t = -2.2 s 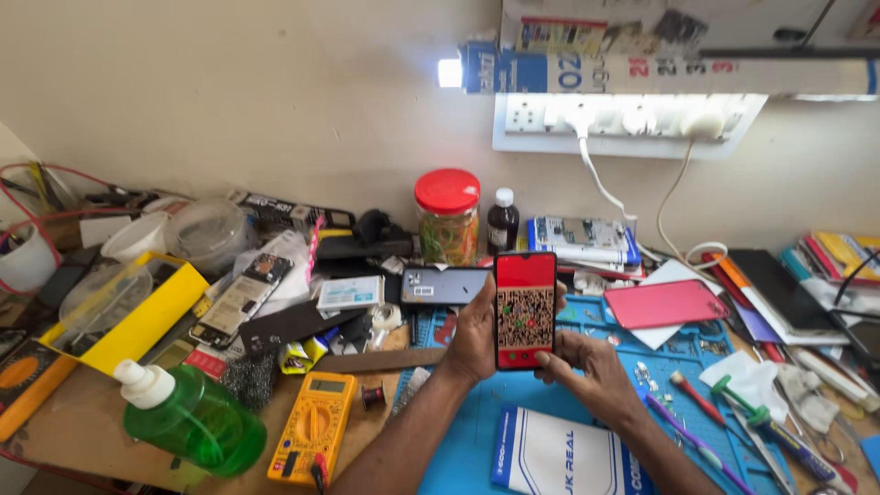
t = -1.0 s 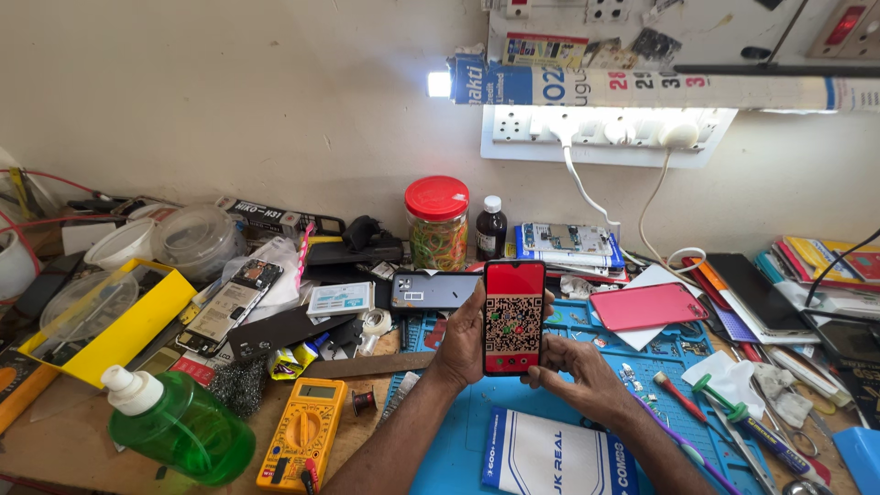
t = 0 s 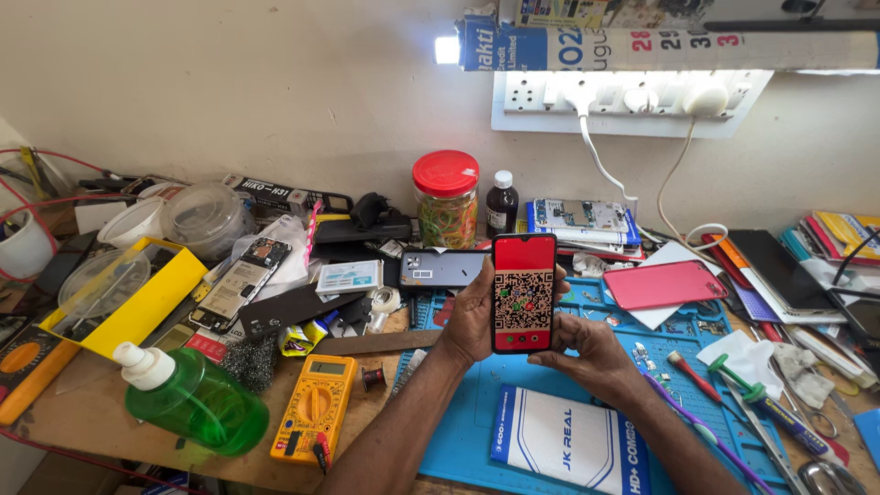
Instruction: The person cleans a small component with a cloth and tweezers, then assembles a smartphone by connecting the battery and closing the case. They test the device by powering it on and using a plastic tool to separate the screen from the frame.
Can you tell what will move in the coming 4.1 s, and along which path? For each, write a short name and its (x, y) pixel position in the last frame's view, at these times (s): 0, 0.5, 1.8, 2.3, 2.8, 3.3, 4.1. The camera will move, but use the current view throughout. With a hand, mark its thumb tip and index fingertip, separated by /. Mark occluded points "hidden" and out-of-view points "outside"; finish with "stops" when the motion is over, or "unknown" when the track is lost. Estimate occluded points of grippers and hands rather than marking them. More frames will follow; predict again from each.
smartphone with red QR-code screen: (523, 293) (520, 291) (524, 297) (524, 298) (525, 293) (532, 306) (536, 307)
left hand: (482, 258)/(546, 258) (479, 256)/(545, 258) (483, 260)/(549, 264) (483, 262)/(548, 263) (486, 258)/(551, 260) (494, 268)/(539, 270) (503, 267)/(560, 266)
right hand: (533, 365)/(536, 342) (536, 349)/(532, 335) (551, 337)/(537, 340) (551, 338)/(538, 341) (575, 308)/(544, 305) (568, 306)/(546, 307) (573, 305)/(553, 316)

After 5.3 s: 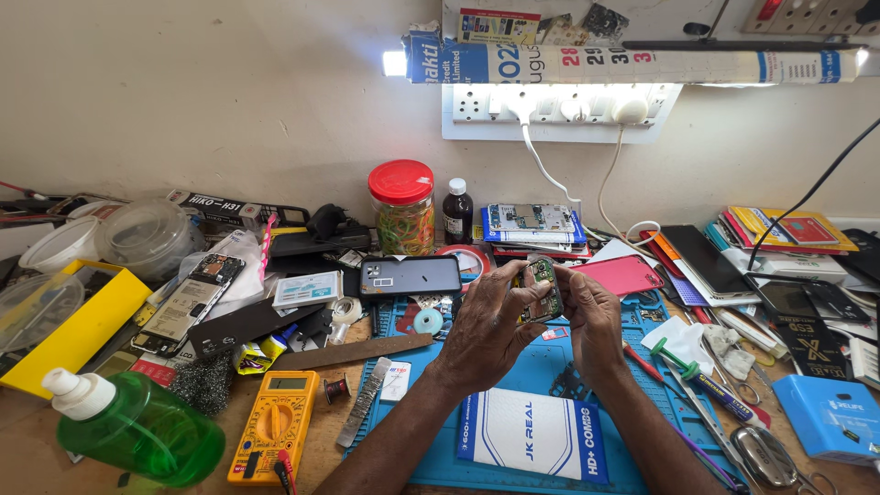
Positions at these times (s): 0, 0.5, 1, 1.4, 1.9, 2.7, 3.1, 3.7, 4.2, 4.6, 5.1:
smartphone with red QR-code screen: (540, 290) (543, 291) (514, 286) (510, 317) (511, 318) (505, 316) (498, 317) (520, 324) (519, 321) (523, 334) (528, 333)
white cleaning cloth: (679, 341) (679, 341) (679, 341) (679, 341) (679, 341) (679, 341) (679, 341) (680, 306) (674, 310) (566, 278) (533, 268)
left hand: (548, 329)/(545, 284) (549, 330)/(542, 291) (511, 289)/(520, 270) (476, 276)/(527, 268) (475, 280)/(527, 270) (466, 281)/(505, 266) (464, 276)/(517, 271) (489, 280)/(548, 282) (487, 277)/(546, 279) (496, 286)/(552, 295) (500, 285)/(556, 292)
right hand: (579, 277)/(552, 267) (581, 277)/(552, 267) (582, 274)/(553, 264) (563, 287)/(553, 263) (566, 287)/(555, 265) (594, 265)/(579, 248) (712, 315)/(716, 312) (715, 308)/(719, 306) (684, 312)/(691, 306) (596, 285)/(593, 269) (550, 281)/(547, 269)

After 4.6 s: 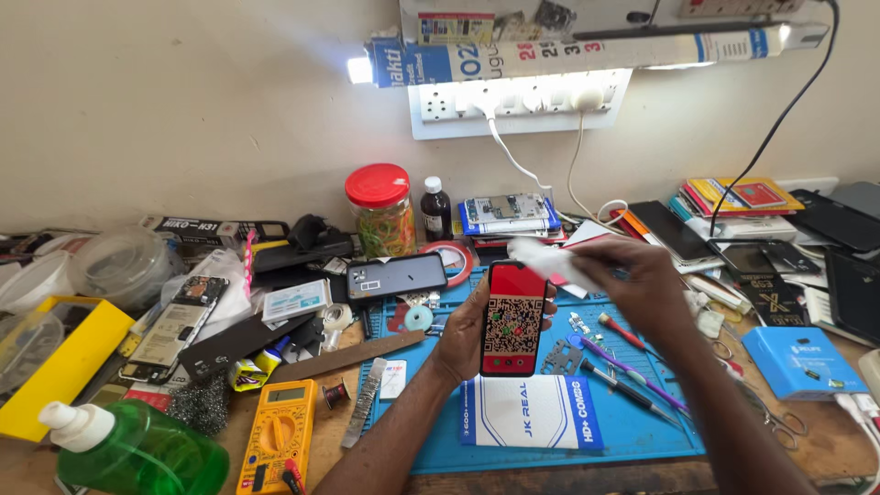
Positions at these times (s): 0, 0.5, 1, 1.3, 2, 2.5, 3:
smartphone with red QR-code screen: (513, 319) (517, 318) (520, 321) (516, 318) (504, 299) (503, 300) (488, 252)
white cleaning cloth: (547, 260) (516, 254) (521, 259) (528, 264) (611, 314) stops
left hand: (482, 276)/(537, 279) (486, 275)/(540, 275) (489, 279)/(540, 277) (481, 278)/(534, 278) (461, 262)/(522, 252) (457, 264)/(522, 259) (444, 216)/(501, 202)
right hand: (576, 265)/(572, 250) (533, 266)/(529, 255) (527, 271)/(528, 266) (525, 266)/(525, 262) (617, 288)/(626, 260) (534, 349)/(526, 339) (534, 249)/(508, 254)

